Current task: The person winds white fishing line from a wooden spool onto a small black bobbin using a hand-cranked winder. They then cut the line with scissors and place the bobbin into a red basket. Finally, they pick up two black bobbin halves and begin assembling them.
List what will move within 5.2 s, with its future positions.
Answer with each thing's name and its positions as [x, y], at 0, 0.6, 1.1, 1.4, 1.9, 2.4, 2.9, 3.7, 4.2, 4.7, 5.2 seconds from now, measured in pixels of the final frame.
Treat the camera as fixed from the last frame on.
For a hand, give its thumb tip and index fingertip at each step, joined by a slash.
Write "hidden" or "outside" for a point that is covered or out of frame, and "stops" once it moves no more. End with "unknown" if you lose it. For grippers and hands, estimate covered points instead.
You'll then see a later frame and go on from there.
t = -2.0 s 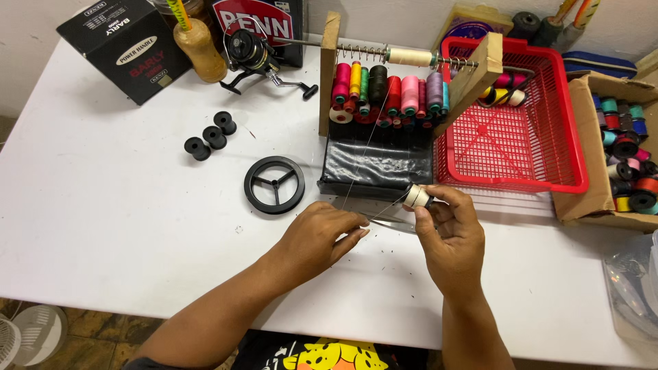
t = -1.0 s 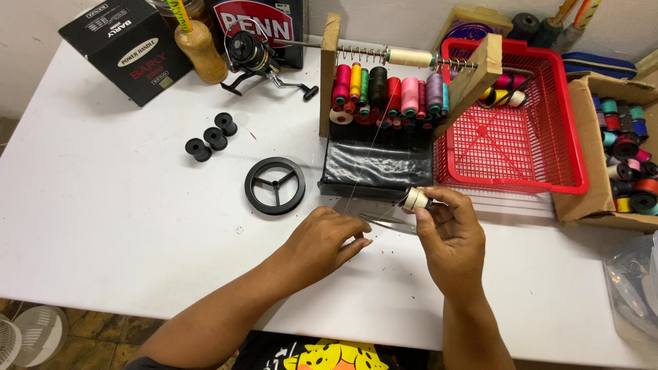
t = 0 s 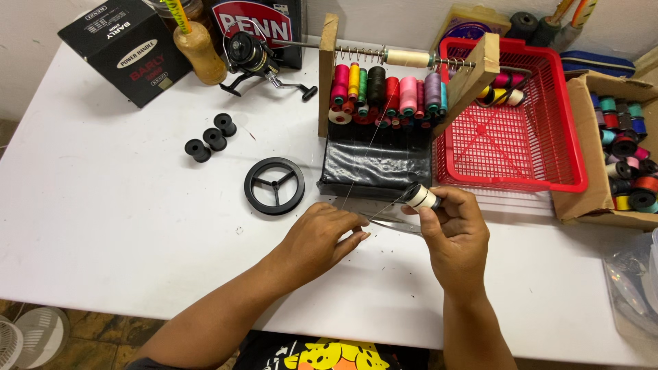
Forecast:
small black bobbin with white line: [421, 198] [426, 193] [432, 190] [440, 188] [448, 185] [445, 186] [426, 196] [393, 239] [387, 213] [403, 196] [409, 193]
left hand: [365, 233]/[367, 226] [365, 231]/[368, 222] [362, 225]/[366, 220] [363, 219]/[366, 217] [362, 222]/[365, 220] [365, 224]/[368, 220] [365, 224]/[368, 221] [361, 217]/[364, 215] [353, 213]/[357, 208] [358, 218]/[361, 215] [359, 219]/[364, 213]
right hand: [424, 210]/[431, 192] [420, 213]/[437, 189] [427, 206]/[446, 186] [435, 202]/[455, 182] [443, 198]/[462, 180] [441, 202]/[459, 183] [439, 204]/[434, 190] [408, 244]/[395, 226] [385, 230]/[393, 208] [401, 209]/[416, 191] [406, 208]/[423, 190]

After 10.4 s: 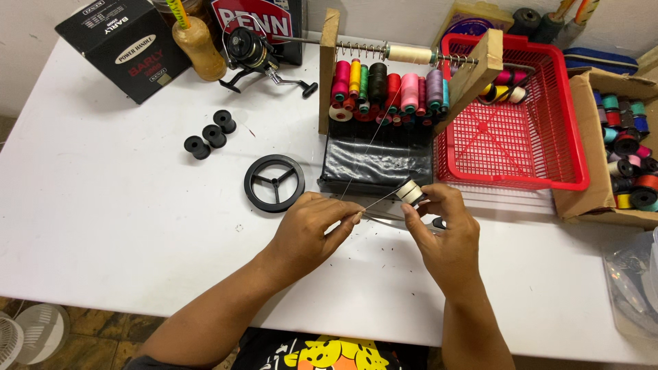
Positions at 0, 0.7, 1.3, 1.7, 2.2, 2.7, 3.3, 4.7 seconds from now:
left hand: [359, 215]/[365, 208] [361, 217]/[365, 212] [362, 217]/[365, 212] [362, 217]/[365, 213] stops
right hand: [406, 207]/[423, 190] [412, 209]/[425, 193] [410, 212]/[420, 189] [409, 214]/[421, 187] [412, 212]/[421, 189] [411, 214]/[419, 190] [411, 212]/[418, 190] [422, 210]/[421, 194]

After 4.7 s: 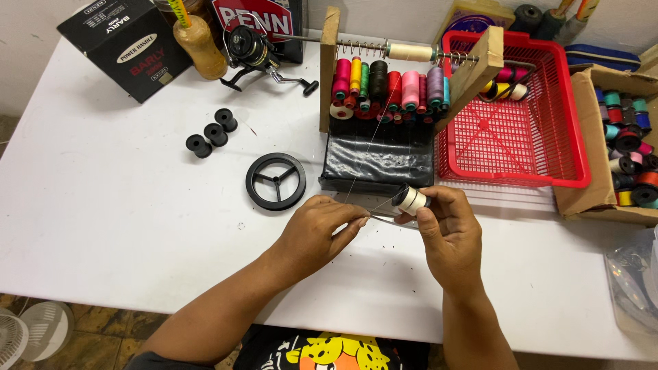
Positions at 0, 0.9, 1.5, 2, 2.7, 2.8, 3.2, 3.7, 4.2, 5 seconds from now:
small black bobbin with white line: [411, 200] [422, 190] [409, 200] [377, 251] [410, 192] [413, 190] [415, 189] [420, 189] [412, 195] [374, 254]
left hand: [365, 219]/[369, 214] [364, 221]/[369, 216] [364, 219]/[369, 215] [359, 213]/[364, 208] [359, 213]/[364, 209] [360, 213]/[365, 209] [356, 211]/[363, 207] [360, 212]/[368, 211] [361, 213]/[370, 211] [354, 208]/[359, 202]
right hand: [422, 207]/[421, 191] [424, 206]/[435, 187] [419, 212]/[421, 193] [389, 259]/[381, 240] [404, 205]/[423, 190] [407, 207]/[428, 190] [414, 204]/[429, 189] [417, 205]/[437, 190] [425, 205]/[423, 193] [382, 267]/[380, 244]

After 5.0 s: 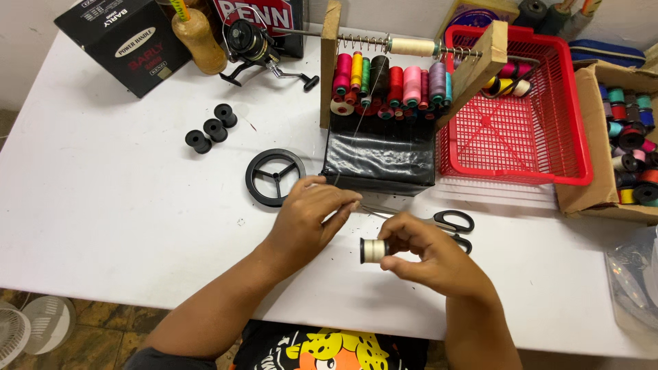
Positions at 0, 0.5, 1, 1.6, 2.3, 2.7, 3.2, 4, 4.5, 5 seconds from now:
small black bobbin with white line: [374, 251] [406, 192] [410, 191] [406, 201] [378, 221] [405, 194] [410, 193] [408, 191] [412, 188] [408, 194]
right hand: [382, 264]/[381, 241] [402, 208]/[419, 192] [411, 207]/[425, 191] [417, 209]/[414, 196] [377, 240]/[381, 214] [403, 209]/[418, 192] [407, 208]/[424, 192] [412, 207]/[425, 187] [405, 209]/[421, 183] [409, 208]/[418, 187]

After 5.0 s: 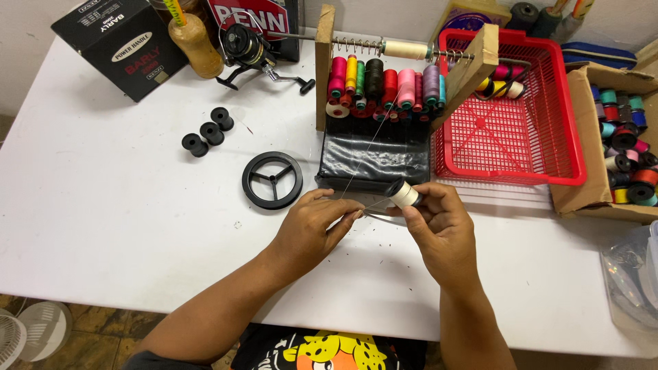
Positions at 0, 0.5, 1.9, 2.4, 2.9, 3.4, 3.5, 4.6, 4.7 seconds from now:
small black bobbin with white line: [404, 195] [375, 240] [395, 203] [368, 234] [404, 191] [405, 191] [404, 193] stops
left hand: [358, 213]/[364, 208] [355, 210]/[360, 204] [357, 211]/[362, 208] [346, 201]/[350, 196] [355, 211]/[358, 207] stops
right hand: [405, 208]/[413, 188] [383, 254]/[380, 231] [400, 218]/[405, 199] [372, 250]/[371, 226] [404, 208]/[417, 188] [406, 210]/[422, 190] [404, 212]/[418, 191] [398, 212]/[407, 191] [400, 211]/[412, 190]

